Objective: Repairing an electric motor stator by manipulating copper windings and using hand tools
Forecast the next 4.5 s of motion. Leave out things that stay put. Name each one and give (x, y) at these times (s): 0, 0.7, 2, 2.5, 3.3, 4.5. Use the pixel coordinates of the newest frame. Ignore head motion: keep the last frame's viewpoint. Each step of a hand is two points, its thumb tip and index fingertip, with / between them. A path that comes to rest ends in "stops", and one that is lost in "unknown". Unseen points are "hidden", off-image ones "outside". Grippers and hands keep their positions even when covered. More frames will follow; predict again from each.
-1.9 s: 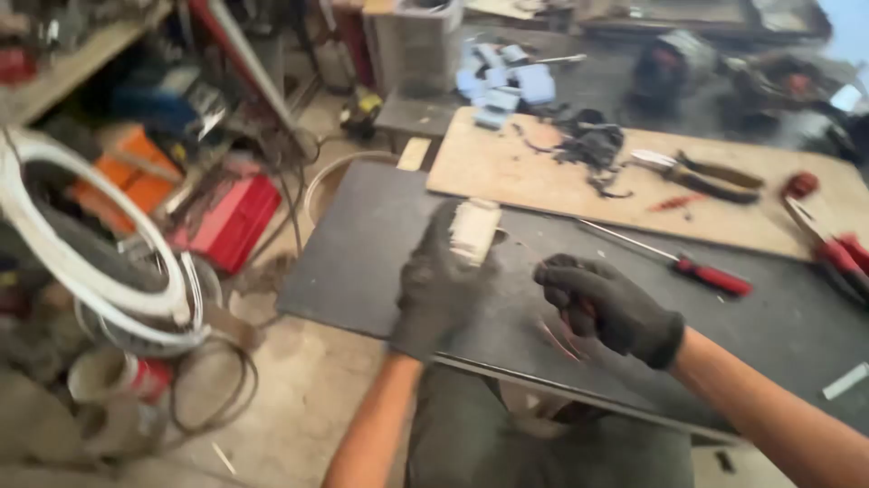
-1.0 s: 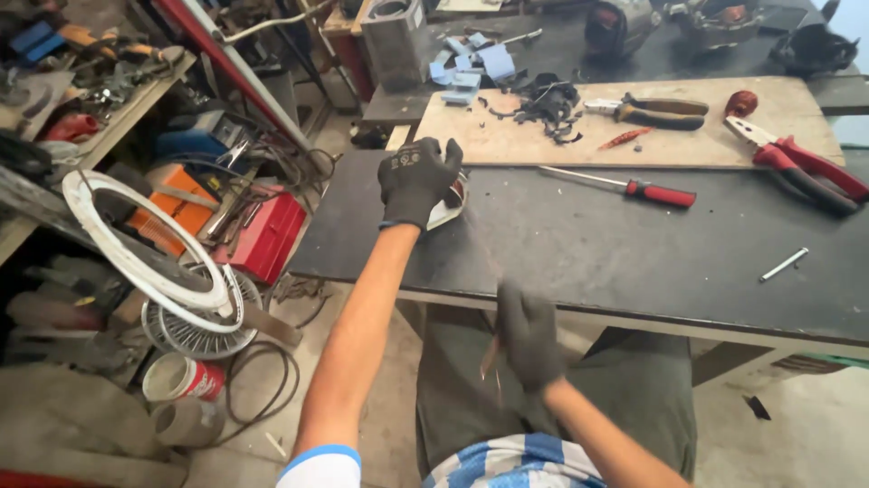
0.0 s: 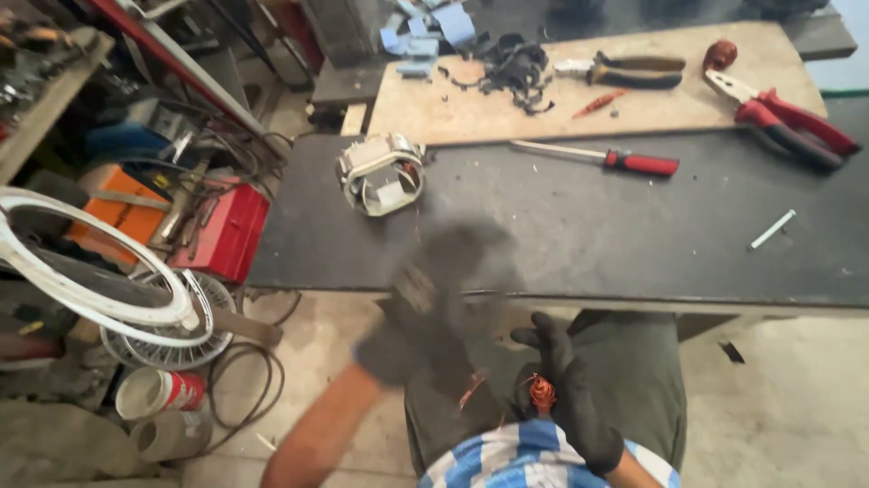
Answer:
wound bundle of copper wire: (542, 394) (760, 418) (542, 423) (542, 381) (538, 392) (543, 343)
left hand: (457, 265)/(478, 233) (405, 377)/(418, 349) (522, 410)/(539, 401) (506, 445)/(512, 425) (512, 423)/(539, 409) (494, 372)/(511, 354)
right hand: (581, 361)/(537, 316) (776, 366)/(745, 356) (559, 429)/(540, 441) (566, 400)/(570, 383) (564, 402)/(554, 394) (588, 375)/(558, 373)

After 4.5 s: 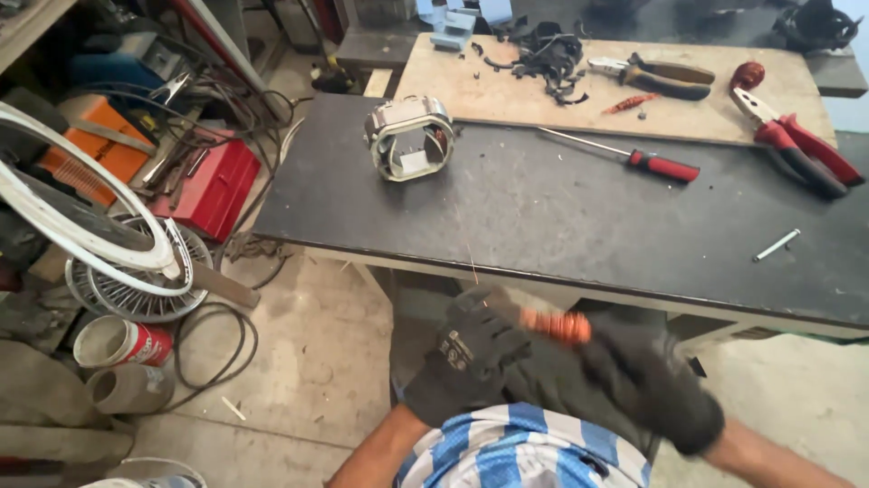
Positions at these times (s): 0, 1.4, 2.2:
wound bundle of copper wire: (558, 325) (483, 227) (482, 206)
left hand: (508, 348)/(527, 332) (465, 201)/(463, 186) (433, 134)/(412, 91)
right hand: (597, 361)/(567, 356) (518, 227)/(503, 218) (480, 211)/(464, 182)

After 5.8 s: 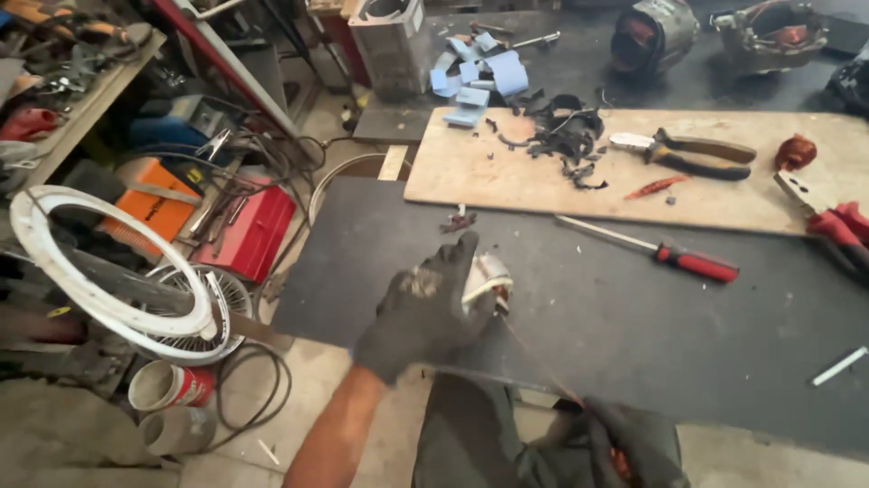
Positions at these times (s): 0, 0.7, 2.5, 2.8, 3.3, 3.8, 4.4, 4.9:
metal motor stator with white insulation: (482, 285) (460, 311) stops
wound bundle of copper wire: (621, 464) (523, 445) (533, 409) (498, 369) (469, 349) (527, 448) (477, 366) (560, 468)
left hand: (495, 298)/(479, 245) (435, 280)/(455, 273) outside outside (393, 345)/(387, 324) (454, 323)/(429, 271) (449, 315)/(427, 269) (450, 316)/(436, 277)
right hand: (600, 425)/(587, 402) (503, 408)/(497, 394) (508, 403)/(516, 379) (490, 376)/(494, 348) (464, 350)/(464, 323) (506, 420)/(499, 384) (451, 348)/(440, 320) (534, 448)/(521, 422)

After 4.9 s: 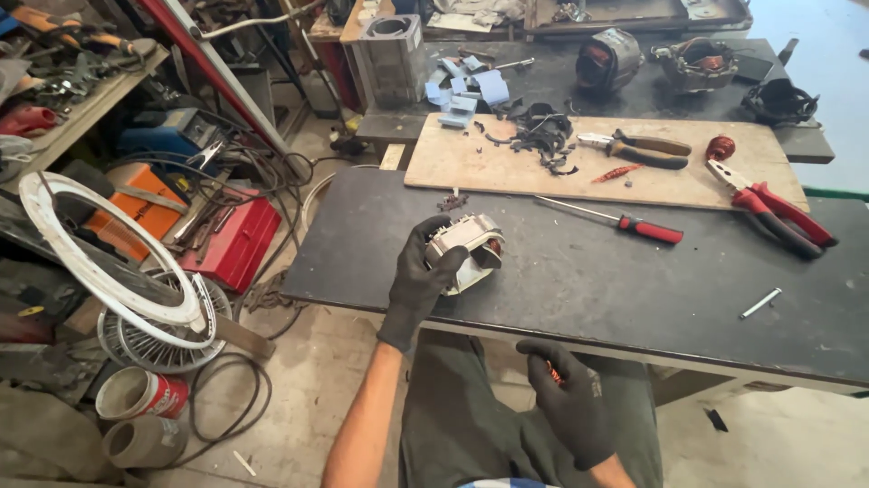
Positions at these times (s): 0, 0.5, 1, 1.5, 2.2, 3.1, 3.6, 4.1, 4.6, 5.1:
wound bundle of copper wire: (554, 374) (498, 292) (480, 270) (472, 267) (480, 268) (523, 362) (432, 384) (506, 330) (484, 311) (488, 308)
left hand: (461, 250)/(447, 223) (461, 250)/(444, 219) (466, 255)/(449, 222) (462, 247)/(446, 215) (464, 246)/(465, 216) (479, 193)/(457, 229) (466, 225)/(497, 212) (471, 222)/(494, 208) (490, 201)/(482, 217) (489, 197)/(475, 207)
right hand: (532, 359)/(520, 342) (469, 278)/(468, 277) (448, 263)/(457, 273) (463, 258)/(467, 259) (459, 251)/(459, 253) (495, 350)/(493, 343) (430, 385)/(416, 361) (478, 315)/(484, 289) (460, 302)/(470, 270) (441, 296)/(440, 274)

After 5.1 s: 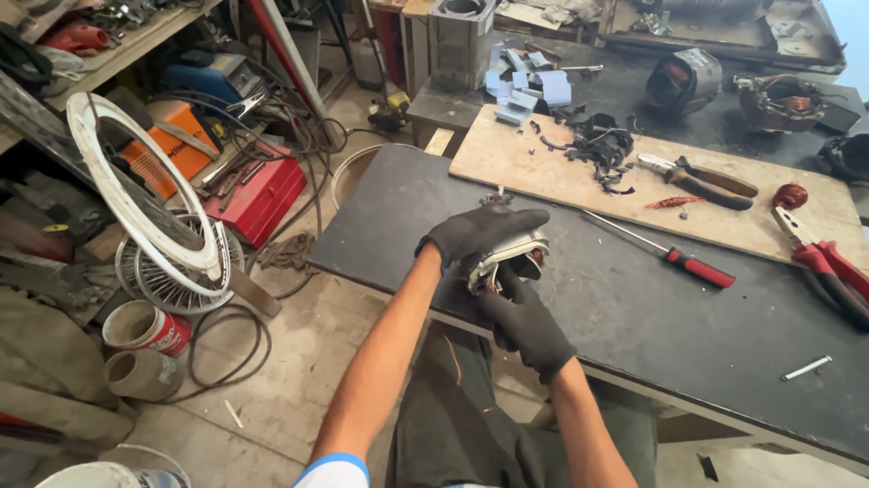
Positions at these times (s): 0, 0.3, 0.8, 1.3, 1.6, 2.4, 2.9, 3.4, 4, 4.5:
metal motor stator with white insulation: (505, 258) (509, 255) (505, 262) (505, 260) (507, 258) (506, 251) (482, 189) (471, 186) stops
wound bundle of copper wire: (526, 322) (530, 321) (537, 318) (536, 341) (530, 374) (551, 440) (560, 470) (579, 457) (551, 486) (555, 460)
left hand: (553, 209)/(528, 214) (547, 217)/(520, 229) (518, 217)/(530, 211) (530, 213)/(510, 201) (533, 214)/(519, 209) (538, 247)/(509, 203) (499, 184)/(478, 148) (577, 459)/(579, 441) (555, 455)/(563, 456) (556, 440)/(570, 443)
right hand: (477, 300)/(478, 276) (475, 294)/(477, 274) (522, 277)/(511, 289) (538, 280)/(522, 264) (523, 320)/(520, 339) (533, 383)/(514, 382) outside (599, 446)/(555, 465) outside (550, 483)/(569, 465)

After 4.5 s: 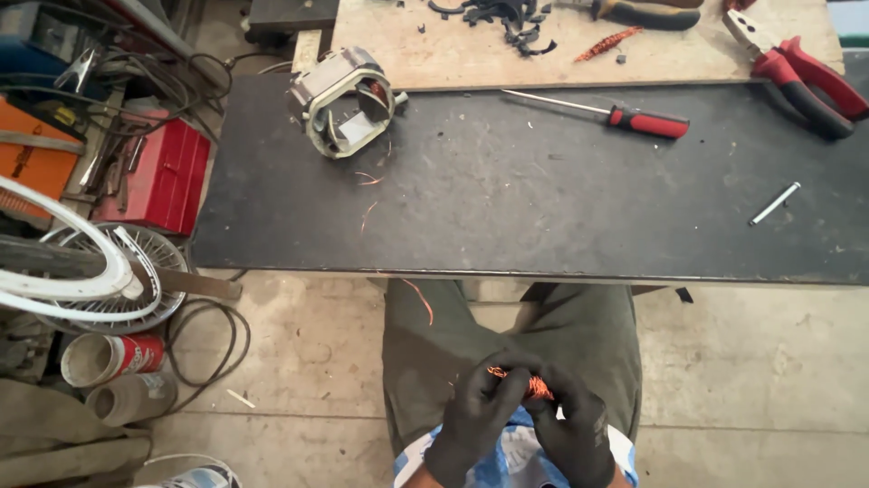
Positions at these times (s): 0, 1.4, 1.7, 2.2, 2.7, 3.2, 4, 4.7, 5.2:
wound bundle of copper wire: (527, 384) (520, 377) (521, 365) (525, 377) (531, 421) (535, 410) (546, 411) (536, 409) (531, 470)
left hand: (519, 374)/(535, 370) (526, 377)/(537, 359) (521, 363)/(533, 348) (522, 386)/(533, 354) (526, 433)/(540, 404) (532, 422)/(549, 409) (551, 432)/(571, 409) (545, 431)/(564, 424) outside/(550, 442)
right hand: (530, 398)/(545, 376) (544, 385)/(549, 363) (535, 376)/(538, 356) (535, 386)/(512, 360) (563, 394)/(577, 467) (539, 432)/(550, 397) (567, 416)/(582, 401) (564, 408)/(568, 397) (557, 461)/(510, 451)

